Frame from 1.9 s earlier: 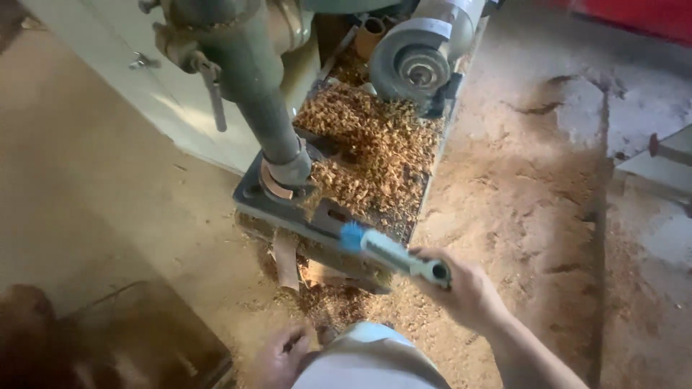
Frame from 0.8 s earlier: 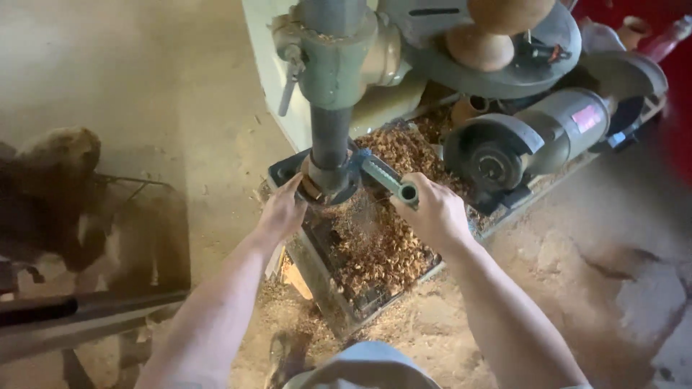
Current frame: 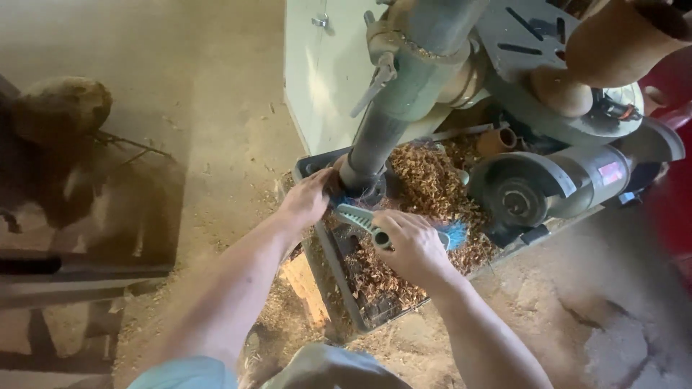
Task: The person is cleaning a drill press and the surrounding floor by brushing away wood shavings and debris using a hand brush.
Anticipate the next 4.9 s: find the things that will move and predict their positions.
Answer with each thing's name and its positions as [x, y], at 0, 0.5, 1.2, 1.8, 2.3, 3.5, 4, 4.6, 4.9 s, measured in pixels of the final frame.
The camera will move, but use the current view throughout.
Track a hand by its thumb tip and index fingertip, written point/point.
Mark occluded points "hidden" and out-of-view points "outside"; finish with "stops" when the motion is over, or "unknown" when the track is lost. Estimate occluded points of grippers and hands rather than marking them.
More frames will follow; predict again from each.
hand brush with blue and pink bristles: [378, 228] [364, 227] [386, 295] [292, 209] [319, 237] [375, 252] [336, 222] [310, 227] [373, 255]
left hand: [324, 201]/[337, 176] [313, 194]/[323, 166] [335, 310]/[350, 296] [277, 236]/[276, 223] [298, 268]/[290, 250] [376, 262]/[368, 279] [325, 238]/[308, 244] [302, 254]/[278, 257] [353, 280]/[351, 262]
right hand: [371, 243]/[373, 225] [370, 243]/[369, 233] [359, 311]/[356, 295] [410, 344]/[414, 327] [435, 359]/[431, 344] [451, 379]/[448, 364] [438, 372]/[436, 358] [428, 372]/[424, 357] [413, 387]/[409, 367]

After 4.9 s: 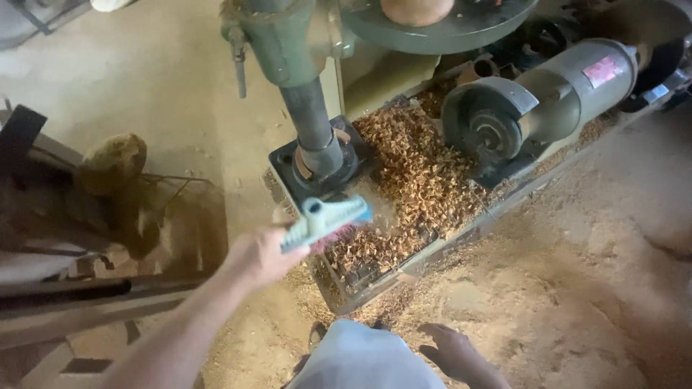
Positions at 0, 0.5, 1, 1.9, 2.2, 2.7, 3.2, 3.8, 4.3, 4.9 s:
hand brush with blue and pink bristles: [322, 224] [341, 201] [356, 190] [348, 188] [368, 207] [349, 204] [356, 204] [389, 210] [378, 208] [379, 231]
left hand: [302, 250]/[304, 235] [321, 228]/[318, 201] [345, 215]/[338, 188] [334, 214]/[323, 194] [355, 237]/[351, 214] [335, 231]/[335, 207] [342, 231]/[334, 211] [382, 243]/[363, 225] [376, 240]/[353, 226] [367, 261]/[358, 244]
right hand: [421, 348]/[419, 330] [442, 367]/[439, 358] [452, 384]/[457, 379] [414, 254]/[443, 236] [422, 264]/[443, 250] [415, 273]/[433, 259] [424, 272]/[438, 259] [450, 271]/[442, 252] [465, 266]/[452, 257] [493, 229]/[486, 223]

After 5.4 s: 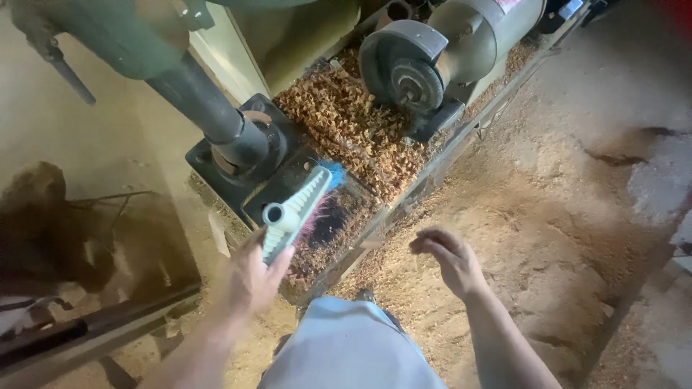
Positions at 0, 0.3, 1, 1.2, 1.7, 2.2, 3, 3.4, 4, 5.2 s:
hand brush with blue and pink bristles: [297, 213] [266, 185] [316, 216] [306, 217] [288, 252] [251, 248] [341, 224] [352, 229] [278, 293] [294, 197]
thin metal wire: [389, 205] [388, 211] [390, 203] [401, 203] [407, 266] [371, 311] [423, 272] [444, 262] [428, 266] [424, 266]
left hand: [300, 246]/[286, 232] [273, 217]/[252, 191] [301, 248]/[298, 227] [284, 249]/[276, 224] [277, 291]/[269, 266] [241, 287]/[240, 263] [341, 257]/[316, 246] [346, 260]/[329, 240] [262, 322]/[227, 336] [287, 226]/[268, 228]
right hand: [425, 243]/[414, 236] [424, 262]/[412, 258] [435, 266]/[421, 261] [435, 274]/[422, 274] [396, 338]/[389, 325] [362, 370]/[355, 357] [434, 359]/[424, 347] [460, 347]/[449, 337] [452, 335]/[436, 327] [453, 344]/[436, 333]

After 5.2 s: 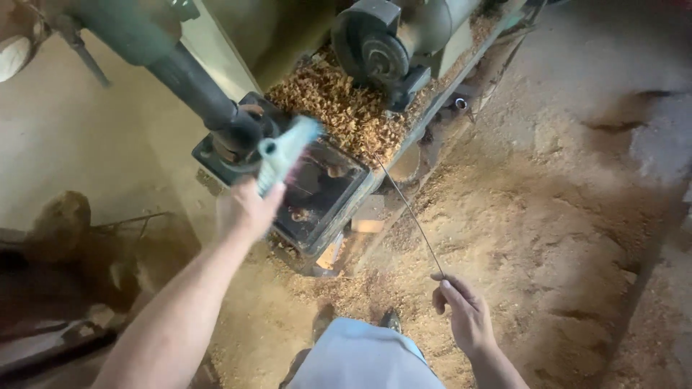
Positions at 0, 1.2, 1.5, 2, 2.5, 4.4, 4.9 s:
hand brush with blue and pink bristles: [283, 158] [283, 168] [313, 188] [250, 172] [278, 204] hidden hidden
thin metal wire: [413, 216] [430, 217] [426, 222] [405, 218] [367, 200] outside outside
left hand: [280, 182]/[264, 190] [287, 178]/[275, 187] [309, 202]/[303, 216] [248, 197]/[234, 190] [263, 222]/[265, 234] unknown
right hand: [447, 283]/[431, 277] [460, 289]/[444, 284] [459, 292]/[442, 293] [442, 288]/[427, 288] [398, 265]/[385, 266] outside outside

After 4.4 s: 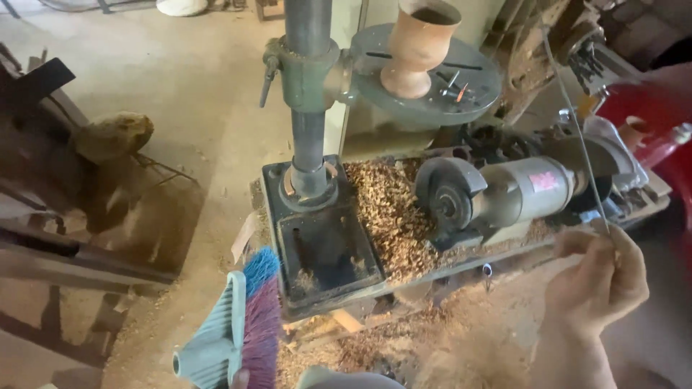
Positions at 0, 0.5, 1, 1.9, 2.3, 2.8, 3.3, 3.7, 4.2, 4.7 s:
hand brush with blue and pink bristles: hidden hidden [315, 345] [324, 246] [352, 276] [307, 234] [319, 223] stops
thin metal wire: [575, 128] [510, 81] [499, 83] hidden hidden hidden hidden hidden hidden hidden
right hand: [604, 241]/[596, 225] [560, 106]/[547, 97] [537, 113]/[567, 85] [412, 336]/[407, 326] [416, 365]/[410, 356] outside/[429, 376] outside outside outside outside

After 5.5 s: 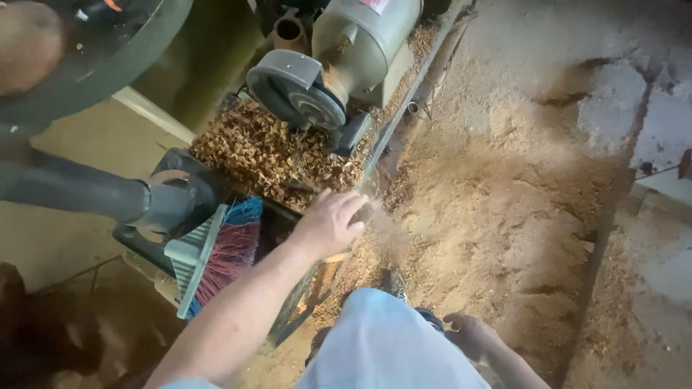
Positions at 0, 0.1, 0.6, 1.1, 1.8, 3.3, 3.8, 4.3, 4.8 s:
large dark twist drill bit: hidden hidden hidden hidden [336, 280] outside outside outside hidden
left hand: [364, 223]/[368, 198] [344, 202]/[362, 207] [299, 199]/[313, 185] [281, 179]/[288, 178] [295, 237]/[290, 238] unknown
right hand: [447, 332]/[444, 322] [443, 330]/[443, 320] [446, 327]/[445, 319] [444, 319]/[440, 310] [391, 285]/[367, 269] outside outside outside outside

